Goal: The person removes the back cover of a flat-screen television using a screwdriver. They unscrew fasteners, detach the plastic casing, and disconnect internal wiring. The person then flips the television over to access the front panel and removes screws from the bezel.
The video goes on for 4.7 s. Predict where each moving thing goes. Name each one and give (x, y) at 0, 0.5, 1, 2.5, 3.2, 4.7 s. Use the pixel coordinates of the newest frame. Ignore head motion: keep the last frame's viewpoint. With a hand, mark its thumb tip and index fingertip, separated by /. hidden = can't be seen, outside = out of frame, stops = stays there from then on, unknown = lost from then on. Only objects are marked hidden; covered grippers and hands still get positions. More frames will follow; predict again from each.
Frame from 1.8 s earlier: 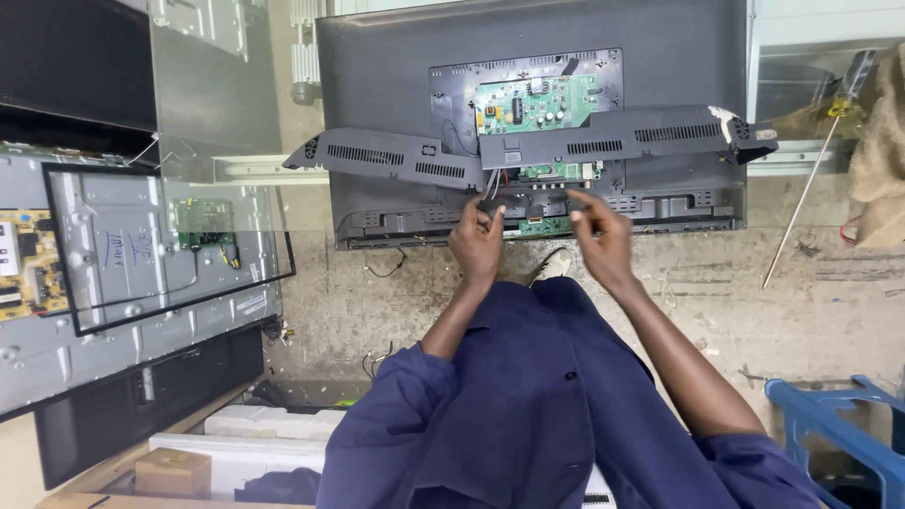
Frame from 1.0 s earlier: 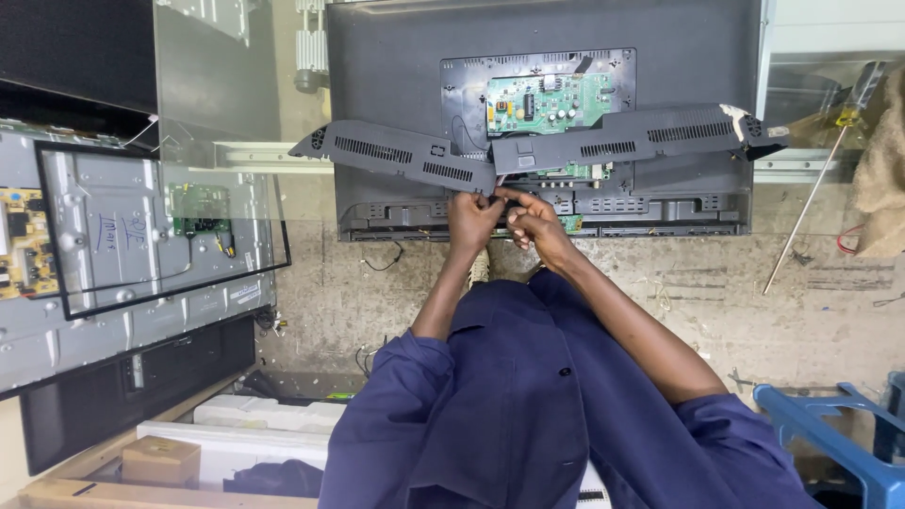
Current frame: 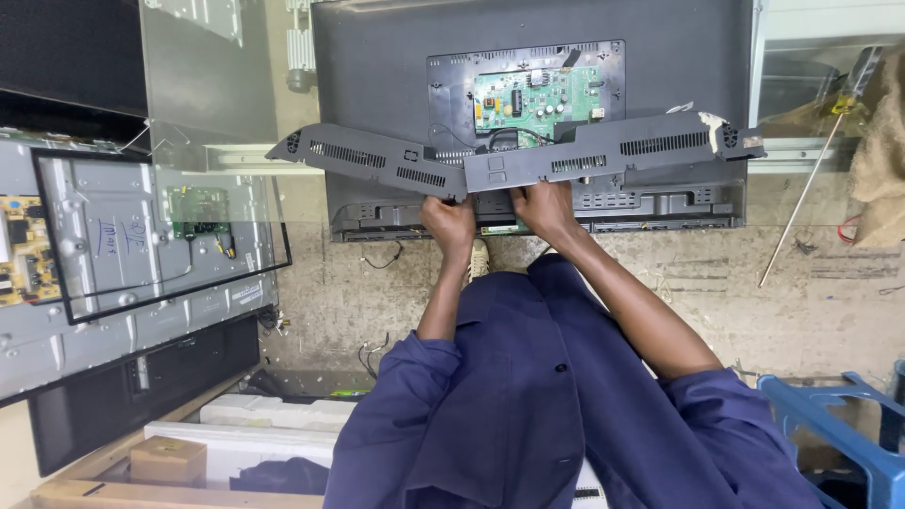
left hand: (466, 195)/(458, 196) (461, 191)/(461, 190) (458, 193)/(453, 197) (439, 201)/(443, 209) (452, 172)/(452, 196) (458, 188)/(459, 197)
right hand: (515, 192)/(523, 200) (516, 198)/(526, 198) (501, 197)/(507, 199) (499, 190)/(507, 196) (498, 205)/(492, 202) (554, 175)/(566, 190)

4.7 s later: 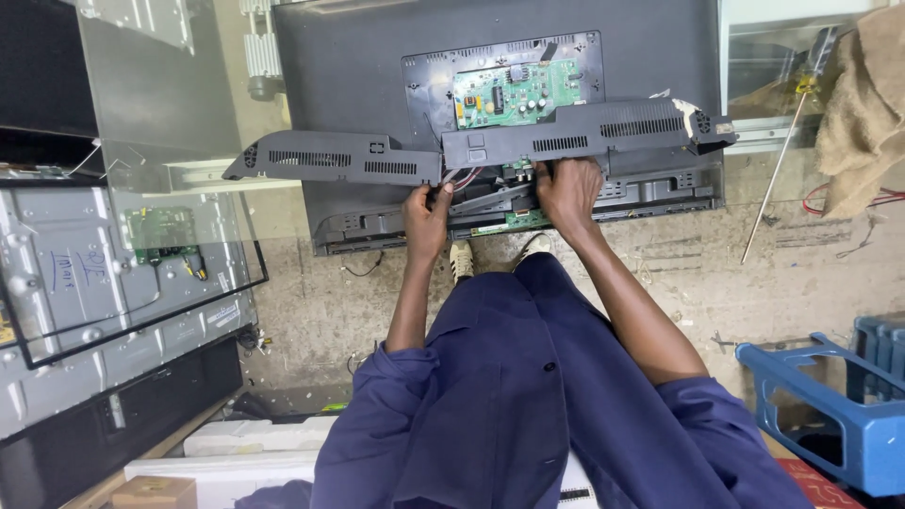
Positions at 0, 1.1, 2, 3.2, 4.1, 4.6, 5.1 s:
dark grey speaker housing with red wire: (337, 160) (334, 159) (335, 160) (328, 157) (274, 135) (217, 187) (32, 210)
dark grey speaker housing with white tape: (585, 134) (585, 134) (585, 134) (584, 125) (581, 86) (444, 39) (266, 93)
left hand: (445, 187)/(446, 196) (442, 184)/(444, 183) (441, 183)/(445, 182) (330, 188)/(337, 102) (280, 182)/(246, 140) (210, 206)/(215, 209) (114, 258)/(72, 247)
right hand: (540, 167)/(553, 181) (505, 167)/(518, 181) (509, 161)/(518, 182) (608, 150)/(597, 97) (591, 118)/(598, 46) (474, 75)/(501, 7) (317, 148)/(333, 96)

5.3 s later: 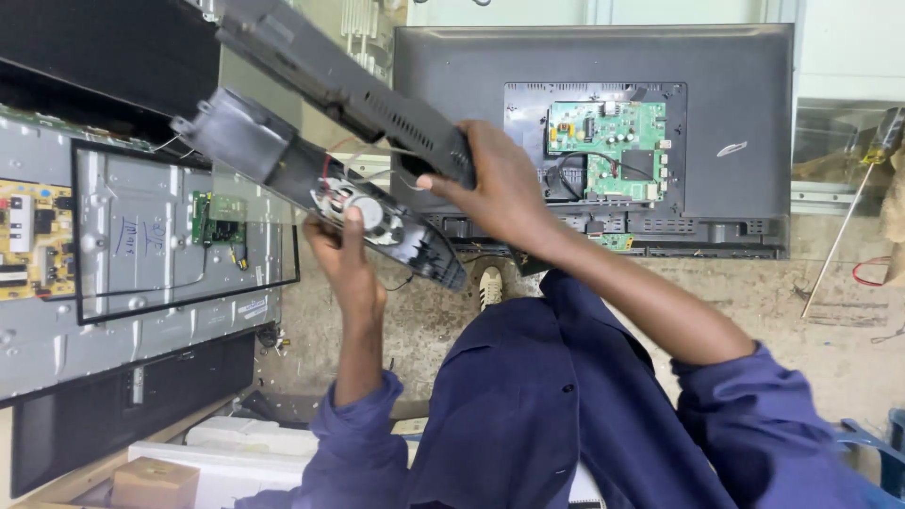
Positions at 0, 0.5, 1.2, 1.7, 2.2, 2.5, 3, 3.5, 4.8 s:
dark grey speaker housing with red wire: (318, 187) (288, 207) (240, 376) (324, 341) (361, 252) (393, 197) (407, 179) (407, 179) hidden
dark grey speaker housing with white tape: (382, 113) (335, 252) (308, 391) (363, 356) (373, 268) (403, 213) (407, 194) (407, 194) hidden
thin black cable: hidden hidden (378, 244) (378, 244) (378, 244) (378, 244) (331, 266) (347, 246) hidden
left hand: (359, 209)/(331, 207) (328, 296)/(349, 252) (305, 407)/(309, 372) (374, 354)/(374, 347) (368, 301)/(362, 308) (390, 301)/(378, 293) (386, 307)/(377, 301) (406, 311)/(397, 306) (503, 280)/(506, 270)
right hand: (422, 183)/(450, 135) (388, 299)/(383, 221) (476, 328)/(462, 298) (405, 353)/(388, 317) (383, 282)/(390, 262) (409, 228)/(413, 207) (411, 279)/(398, 286) (475, 285)/(478, 284) (642, 279)/(640, 269)

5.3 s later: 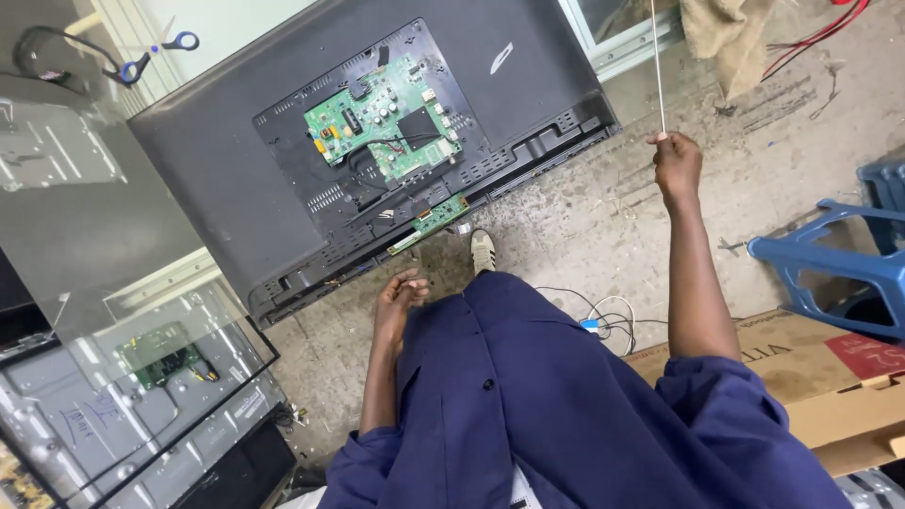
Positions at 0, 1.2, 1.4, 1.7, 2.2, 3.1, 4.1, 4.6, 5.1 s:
long screwdriver with yellow handle: (656, 35) (628, 284) (645, 266) (673, 257) (675, 240) (684, 235) (708, 239) stops
left hand: (414, 283)/(417, 271) (634, 289)/(617, 286) (658, 283)/(665, 269) (616, 197)/(619, 182) (630, 159)/(638, 146) (638, 156)/(645, 143) (659, 166)/(663, 164) (630, 147)/(636, 135) (630, 142)/(638, 134)
right hand: (664, 137)/(648, 141) (708, 337)/(704, 332) (715, 325)/(705, 325) (721, 328)/(715, 324) (710, 318)/(702, 314) (724, 312)/(713, 312) (734, 247)/(712, 232) (702, 234)/(704, 229) (701, 230)/(700, 232)

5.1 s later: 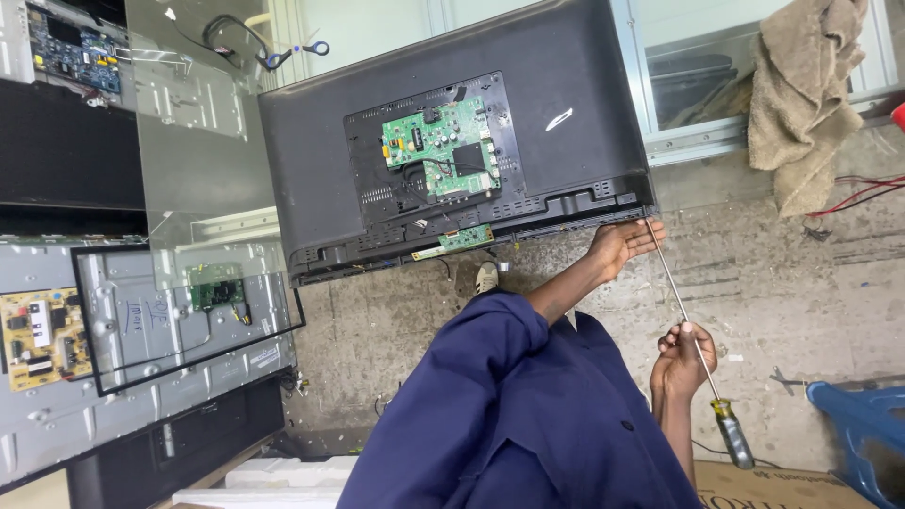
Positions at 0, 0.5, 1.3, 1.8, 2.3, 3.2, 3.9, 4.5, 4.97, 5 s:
long screwdriver with yellow handle: (693, 339) (693, 341) (670, 364) (594, 336) (545, 335) (527, 333) (537, 338) (528, 334) stops
left hand: (645, 222)/(656, 218) (646, 222)/(655, 217) (601, 232)/(606, 237) (532, 247)/(547, 250) (511, 242)/(522, 250) (505, 241)/(513, 252) (516, 256)/(520, 274) stops
right hand: (689, 325)/(688, 327) (682, 322)/(688, 321) (665, 346)/(663, 334) (587, 326)/(581, 311) (547, 331)/(544, 314) (536, 333)/(534, 317) (549, 324)/(530, 318) (537, 325)/(529, 313) (588, 445)/(539, 425) (595, 451)/(536, 428)

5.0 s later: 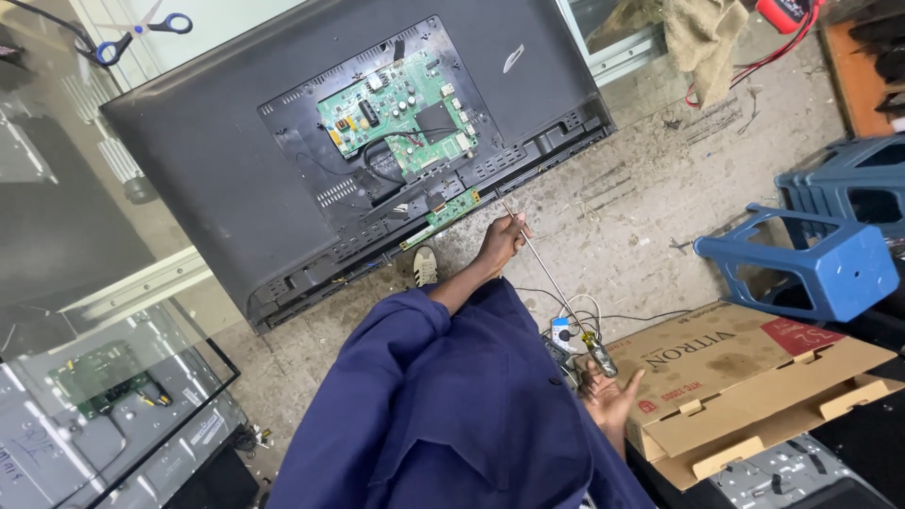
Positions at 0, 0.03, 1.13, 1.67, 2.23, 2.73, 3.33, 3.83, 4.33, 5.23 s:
left hand: (524, 212)/(529, 238) (524, 212)/(529, 238) (525, 221)/(531, 236) (522, 220)/(528, 236) (523, 219)/(529, 235) (522, 217)/(530, 232) (528, 217)/(526, 236) (525, 219)/(531, 228) (515, 221)/(525, 221) (504, 207)/(509, 200)
right hand: (638, 362)/(590, 364) (647, 364)/(590, 368) (596, 355)/(598, 345) (604, 346)/(589, 371) (597, 354)/(592, 345) (599, 351)/(594, 350) (603, 359)/(620, 340) (574, 283)/(552, 281) (555, 290)/(554, 276) (575, 282)/(556, 283)

